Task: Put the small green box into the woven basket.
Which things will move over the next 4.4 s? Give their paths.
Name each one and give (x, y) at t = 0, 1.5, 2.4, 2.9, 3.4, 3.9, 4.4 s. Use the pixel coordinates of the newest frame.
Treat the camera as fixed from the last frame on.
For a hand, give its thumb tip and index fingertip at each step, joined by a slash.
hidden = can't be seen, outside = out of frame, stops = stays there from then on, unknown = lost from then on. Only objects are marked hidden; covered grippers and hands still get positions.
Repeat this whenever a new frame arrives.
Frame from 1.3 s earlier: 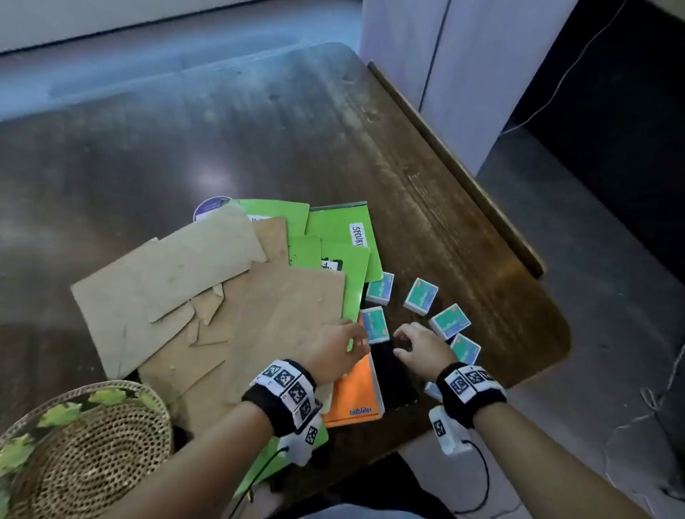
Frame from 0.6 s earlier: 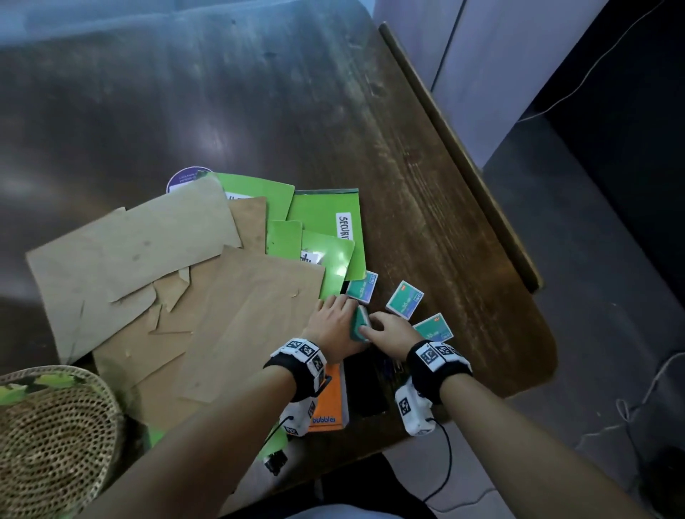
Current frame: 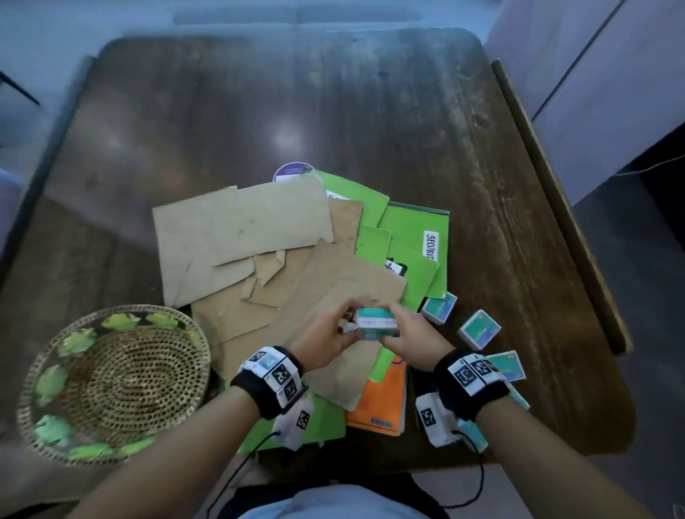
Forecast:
small green box: (376, 322) (107, 407) (106, 407) (103, 408) stops
left hand: (361, 331)/(363, 309) (110, 433)/(107, 390) (92, 436)/(97, 398) (118, 393)/(118, 361) (284, 353)/(281, 355) (436, 334)/(428, 304) (443, 324)/(429, 302)
right hand: (379, 335)/(371, 310) (111, 410)/(111, 386) (127, 442)/(120, 393) (128, 403)/(138, 384) (300, 349)/(310, 359) (450, 307)/(459, 294) (439, 316)/(456, 307)

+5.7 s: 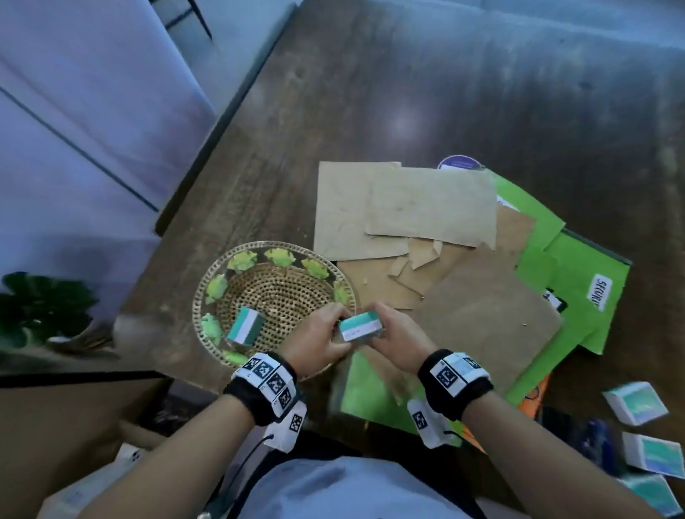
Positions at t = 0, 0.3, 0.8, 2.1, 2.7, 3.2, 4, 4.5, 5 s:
small green box: (361, 326) (291, 330) (263, 330) stops
small green box: (636, 403) (636, 403) (636, 403) (636, 403) (632, 398) (612, 391) (542, 362) (357, 338) (294, 332)
left hand: (358, 344)/(353, 325) (288, 351)/(277, 323) (244, 355)/(265, 303) (350, 347)/(361, 329) (598, 413)/(588, 399) (619, 394)/(599, 373) (556, 376)/(552, 355) (350, 349)/(354, 323) (279, 334)/(282, 319)
right hand: (360, 339)/(361, 318) (296, 337)/(291, 317) (261, 343)/(264, 307) (356, 327)/(355, 321) (629, 410)/(641, 404) (616, 404)/(641, 390) (569, 387)/(569, 365) (354, 351)/(356, 331) (289, 341)/(295, 324)

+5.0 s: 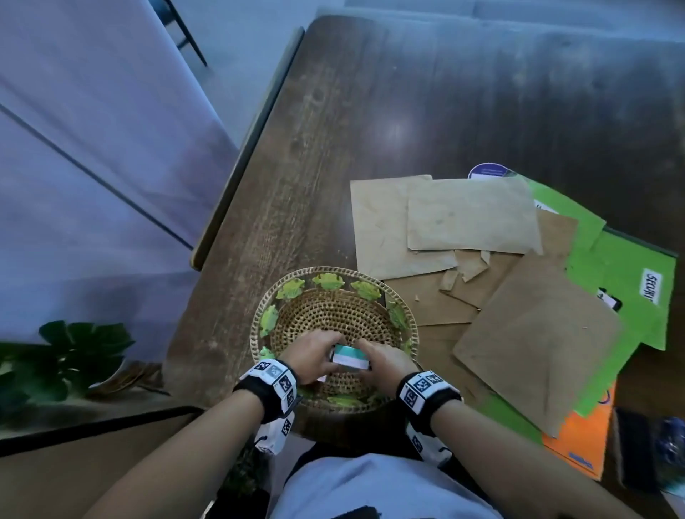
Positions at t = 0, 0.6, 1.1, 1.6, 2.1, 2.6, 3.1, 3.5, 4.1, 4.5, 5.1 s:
small green box: outside outside outside outside outside outside outside (664, 395) (410, 367) (343, 378) (344, 372)
left hand: (345, 363)/(344, 346) (337, 360)/(339, 346) (347, 367)/(348, 341) (480, 384)/(479, 354) outside outside outside (664, 407)/(664, 379) (407, 382)/(404, 358) (335, 390)/(337, 365) (322, 379)/(332, 337)
right hand: (355, 368)/(356, 349) (357, 366)/(357, 348) (357, 372)/(358, 341) (484, 381)/(485, 351) outside outside outside outside/(684, 390) (414, 386)/(413, 360) (348, 390)/(350, 367) (349, 385)/(352, 346)

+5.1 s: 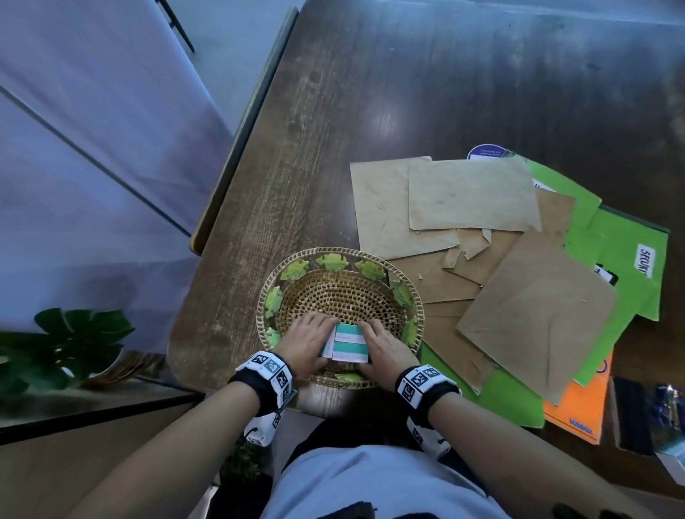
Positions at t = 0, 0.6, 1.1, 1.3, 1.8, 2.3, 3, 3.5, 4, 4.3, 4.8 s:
small green box: outside outside outside outside outside outside outside outside (512, 332) (415, 331) (353, 334)
small green box: outside outside outside outside outside outside outside (650, 394) (480, 336) (381, 336) (316, 330)
left hand: (329, 357)/(338, 316) (335, 357)/(339, 317) (431, 351)/(434, 318) (519, 354)/(521, 331) outside outside outside (684, 425)/(665, 375) (496, 361)/(489, 318) (386, 337)/(391, 317) (325, 342)/(319, 320)
right hand: (356, 362)/(358, 325) (354, 364)/(358, 325) (430, 336)/(425, 321) (521, 346)/(515, 332) outside outside outside outside (518, 327)/(521, 318) (412, 327)/(419, 319) (345, 328)/(350, 321)

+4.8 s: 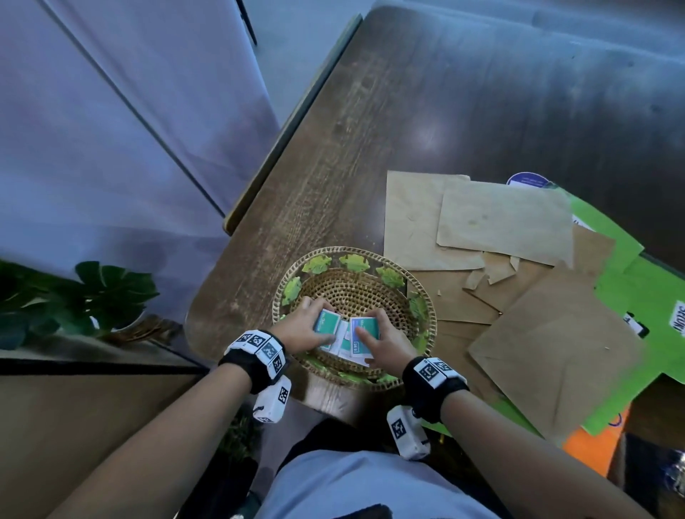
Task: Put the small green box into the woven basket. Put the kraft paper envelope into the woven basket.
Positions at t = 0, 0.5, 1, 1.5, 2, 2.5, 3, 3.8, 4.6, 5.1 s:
small green box: (363, 336) (347, 336) (340, 334) (338, 334) (338, 334) (347, 337) stops
left hand: (334, 338)/(332, 316) (319, 348)/(329, 309) (320, 349)/(331, 311) (326, 345)/(334, 313) (327, 345)/(334, 314) (341, 350)/(354, 312) (344, 360)/(357, 313) (332, 354)/(354, 311) (394, 334)/(395, 311) (500, 352)/(494, 348)
right hand: (356, 328)/(362, 322) (346, 325)/(355, 325) (335, 361)/(357, 323) (343, 354)/(356, 319) (342, 354)/(356, 322) (359, 361)/(376, 313) (375, 370)/(387, 320) (366, 367)/(380, 320) (432, 347)/(429, 341) (551, 388)/(547, 391)

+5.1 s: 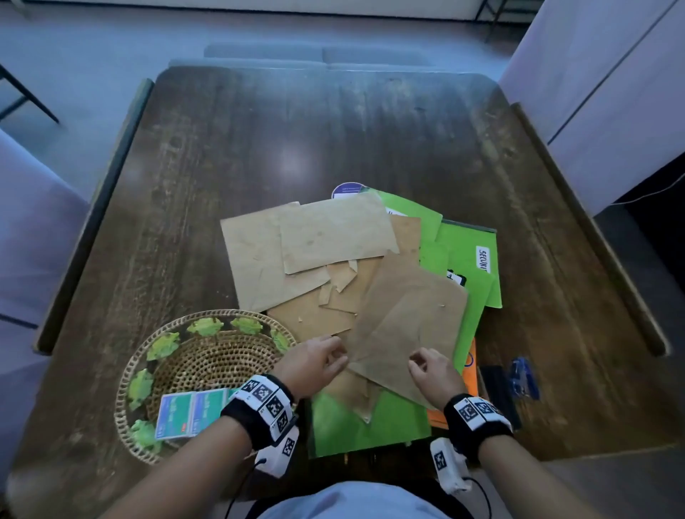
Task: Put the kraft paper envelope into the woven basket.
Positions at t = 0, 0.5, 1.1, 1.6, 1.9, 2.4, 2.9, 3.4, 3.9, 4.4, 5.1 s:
kraft paper envelope: (407, 329) (412, 327) (465, 331) (488, 345) (494, 342) (494, 342) (494, 342) (494, 342) hidden hidden hidden
kraft paper envelope with torn flap: (372, 265) (372, 265) (372, 265) (372, 265) (372, 265) (380, 270) (405, 286) (476, 338) (485, 348) stops
left hand: (349, 356)/(347, 353) (374, 319)/(363, 312) (426, 336)/(416, 337) (439, 347)/(432, 342) (377, 306)/(371, 307) (339, 286)/(323, 283) (368, 290)/(358, 291) (441, 340)/(437, 336) (452, 347)/(440, 337) (400, 308)/(394, 299) (320, 238)/(308, 235)
right hand: (409, 362)/(409, 365) (451, 341)/(458, 325) (508, 326)/(504, 305) (523, 330)/(529, 311) (453, 293)/(449, 289) (411, 282)/(421, 273) (454, 300)/(450, 287) (530, 343)/(530, 335) (532, 353)/(539, 345) (464, 299)/(464, 285) (378, 232)/(384, 222)

